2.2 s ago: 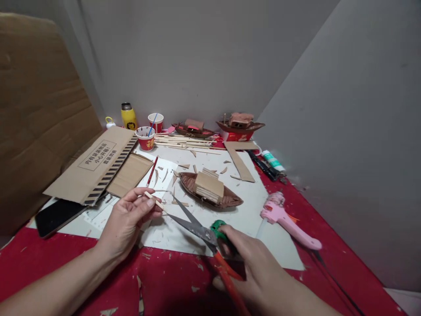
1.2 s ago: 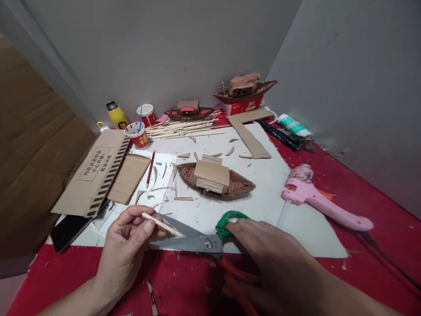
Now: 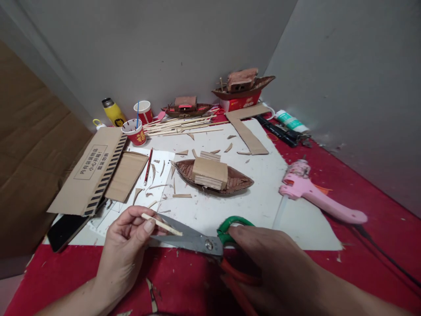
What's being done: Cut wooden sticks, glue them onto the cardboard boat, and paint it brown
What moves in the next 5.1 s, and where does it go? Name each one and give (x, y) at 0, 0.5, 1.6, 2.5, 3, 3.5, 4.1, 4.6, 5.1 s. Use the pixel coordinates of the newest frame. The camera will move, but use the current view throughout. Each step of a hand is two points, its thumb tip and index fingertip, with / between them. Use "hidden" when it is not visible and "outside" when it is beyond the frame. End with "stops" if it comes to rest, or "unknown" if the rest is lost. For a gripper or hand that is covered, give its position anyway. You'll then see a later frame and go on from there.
left hand: (156, 220)/(153, 216) (155, 216)/(151, 209) (153, 227)/(145, 218) (157, 226)/(150, 221) (158, 224)/(151, 216) (152, 221)/(148, 214) (153, 227)/(149, 222) (151, 222)/(148, 217) (147, 222)/(141, 217)
right hand: (228, 266)/(242, 266) (228, 267)/(247, 267) (222, 272)/(238, 257) (228, 269)/(242, 266) (229, 270)/(246, 272) (226, 273)/(240, 257) (224, 269)/(242, 259) (225, 274)/(241, 256) (225, 274)/(242, 259)

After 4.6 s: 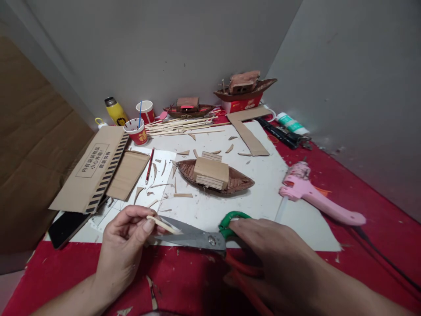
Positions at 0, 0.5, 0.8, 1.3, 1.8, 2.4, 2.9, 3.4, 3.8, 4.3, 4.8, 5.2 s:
scissors with green and orange handles: (215, 241) (216, 244) (218, 244) (216, 238) (213, 242) (207, 241) (207, 244) (206, 242) (207, 242) (206, 242) (207, 244) (207, 245)
short wooden stick: (163, 225) (162, 224) (163, 223) (160, 231) (170, 244) (170, 236) (170, 238) (170, 235) (171, 238) (171, 235) stops
left hand: (154, 219)/(150, 214) (150, 219)/(144, 213) (149, 218)/(146, 220) (161, 222)/(159, 205) (169, 233)/(158, 221) (169, 242)/(163, 234) (173, 243)/(169, 246) (176, 246)/(168, 241) (178, 247)/(170, 244) (181, 244)/(170, 241) (179, 242)/(170, 239) (180, 241)/(173, 237)
right hand: (225, 273)/(241, 255) (225, 272)/(243, 258) (225, 273)/(244, 263) (223, 262)/(244, 256) (218, 270)/(238, 260) (218, 268)/(232, 259) (214, 273)/(233, 266) (214, 268)/(231, 258) (216, 270)/(232, 259) (214, 267)/(230, 257) (213, 268)/(231, 261) (213, 269)/(229, 263)

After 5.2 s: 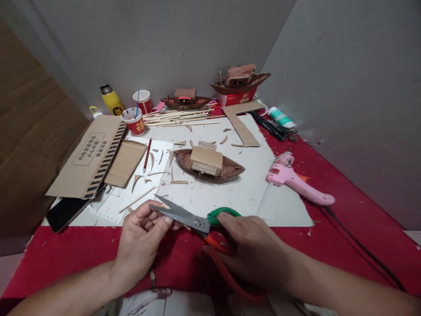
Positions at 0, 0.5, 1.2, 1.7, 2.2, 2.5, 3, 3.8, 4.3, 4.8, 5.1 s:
scissors with green and orange handles: (201, 224) (198, 224) (197, 223) (202, 213) (203, 220) (202, 218) stops
short wooden stick: (171, 212) (177, 221) (181, 224) (173, 218) (161, 205) (162, 206) (158, 203) (160, 202) (154, 198) (155, 198) (157, 201)
left hand: (178, 216)/(171, 214) (186, 226)/(171, 218) (191, 225)/(176, 220) (174, 216)/(167, 214) (151, 199)/(152, 198) (153, 199)/(151, 199) (150, 197)/(146, 200) (149, 194)/(145, 196) (145, 189)/(140, 192) (147, 189)/(142, 195) (147, 190)/(144, 194)
right hand: (206, 243)/(220, 237) (202, 244)/(216, 235) (202, 240)/(214, 228) (207, 233)/(221, 232) (210, 240)/(224, 232) (208, 237)/(219, 224) (207, 233)/(220, 224) (209, 233)/(220, 222) (207, 231)/(221, 220) (208, 231)/(223, 224) (208, 232)/(222, 224)

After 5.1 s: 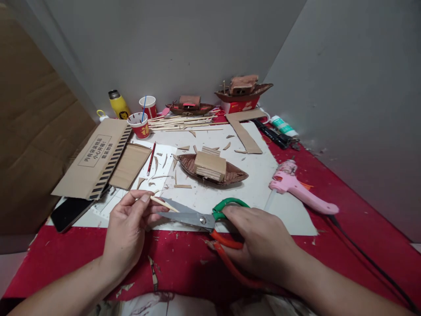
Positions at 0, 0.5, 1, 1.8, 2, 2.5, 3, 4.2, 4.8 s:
short wooden stick: (163, 204) (166, 209) (167, 206) (165, 208) (163, 204) (156, 171) (183, 152) (185, 163) (181, 155)
left hand: (154, 193)/(150, 196) (156, 197)/(153, 201) (156, 195)/(154, 197) (159, 201)/(154, 203) (157, 196)/(152, 197) (152, 167)/(145, 169) (183, 156)/(184, 154) (187, 164)/(191, 163) (182, 158)/(185, 159)
right hand: (211, 237)/(226, 229) (215, 240)/(229, 237) (213, 241)/(226, 231) (215, 240)/(231, 236) (215, 240)/(229, 233) (221, 236)/(225, 232) (228, 232)/(230, 229) (221, 223)/(222, 224) (220, 224)/(225, 227)

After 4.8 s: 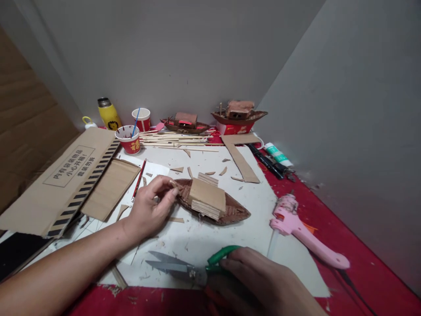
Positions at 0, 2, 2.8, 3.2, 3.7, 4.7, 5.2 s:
scissors with green and orange handles: (197, 275) (242, 264) (242, 264) (242, 264) (242, 264) (197, 274) (215, 256)
short wooden stick: (174, 185) (231, 313) (224, 282) (227, 281) (227, 276) (190, 240) (154, 234)
left hand: (175, 189)/(178, 191) (238, 301)/(226, 307) (239, 289)/(230, 298) (233, 274)/(232, 288) (238, 280)/(235, 287) (201, 228)/(203, 232) (159, 212)/(176, 228)
right hand: (218, 283)/(224, 288) (227, 314)/outside (232, 307)/outside (239, 306)/outside (237, 302)/outside (238, 303)/(223, 280) unknown

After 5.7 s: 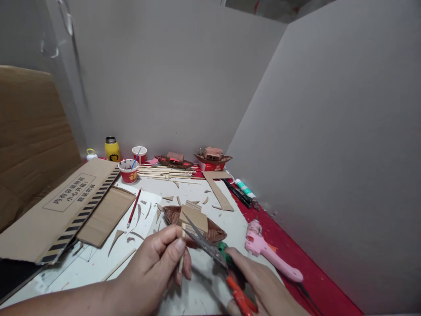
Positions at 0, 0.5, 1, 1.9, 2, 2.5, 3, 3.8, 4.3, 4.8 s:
scissors with green and orange handles: (217, 255) (214, 260) (217, 261) (217, 261) (216, 261) (216, 266) (218, 270) (219, 277) (217, 277) (217, 284)
short wooden stick: (182, 247) (190, 250) (178, 223) (188, 235) (189, 236) (191, 239) (191, 244) (192, 255) (190, 257) (187, 260)
left hand: (189, 237)/(189, 265) (195, 247)/(195, 273) (181, 217)/(179, 221) (190, 231)/(187, 234) (191, 233)/(188, 237) (192, 234)/(192, 241) (198, 245)/(190, 250) (197, 254)/(191, 265) unknown
right hand: (229, 295)/(220, 274) (222, 297)/(220, 275) (222, 294)/(225, 279) (222, 277)/(225, 246) (222, 278)/(225, 245) (219, 290)/(219, 268) (228, 289)/(225, 277) (238, 310)/(241, 298) (236, 308)/(220, 276) outside/(243, 309)

